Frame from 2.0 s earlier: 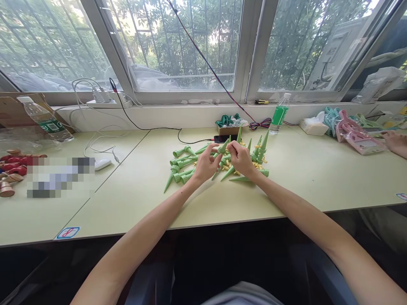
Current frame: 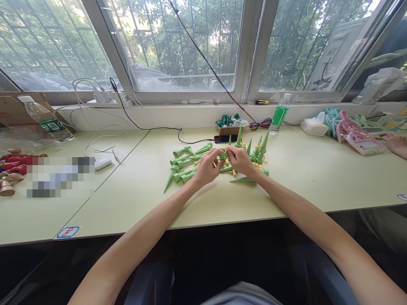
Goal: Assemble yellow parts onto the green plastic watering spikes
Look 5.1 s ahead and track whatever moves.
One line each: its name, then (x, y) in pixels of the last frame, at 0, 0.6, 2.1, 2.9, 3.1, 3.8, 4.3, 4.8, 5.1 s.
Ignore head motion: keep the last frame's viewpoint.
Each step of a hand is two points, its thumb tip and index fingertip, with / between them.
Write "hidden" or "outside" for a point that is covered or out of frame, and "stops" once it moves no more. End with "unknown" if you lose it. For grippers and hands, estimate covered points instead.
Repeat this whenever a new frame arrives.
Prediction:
left hand: (225, 161)/(225, 157) (227, 155)/(224, 149) (225, 154)/(222, 161) (225, 159)/(222, 158) (224, 158)/(223, 156) (223, 157)/(221, 159) (227, 158)/(218, 164) (224, 153)/(223, 160) (226, 154)/(223, 162)

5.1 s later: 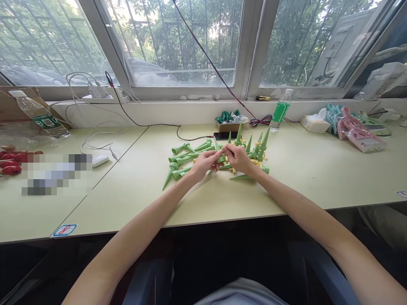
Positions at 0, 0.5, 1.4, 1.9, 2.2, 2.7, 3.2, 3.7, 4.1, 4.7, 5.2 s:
left hand: (225, 151)/(222, 159) (224, 152)/(215, 163) (225, 154)/(214, 164) (226, 152)/(222, 161) (225, 153)/(214, 164) (225, 151)/(219, 162) (226, 154)/(213, 163) stops

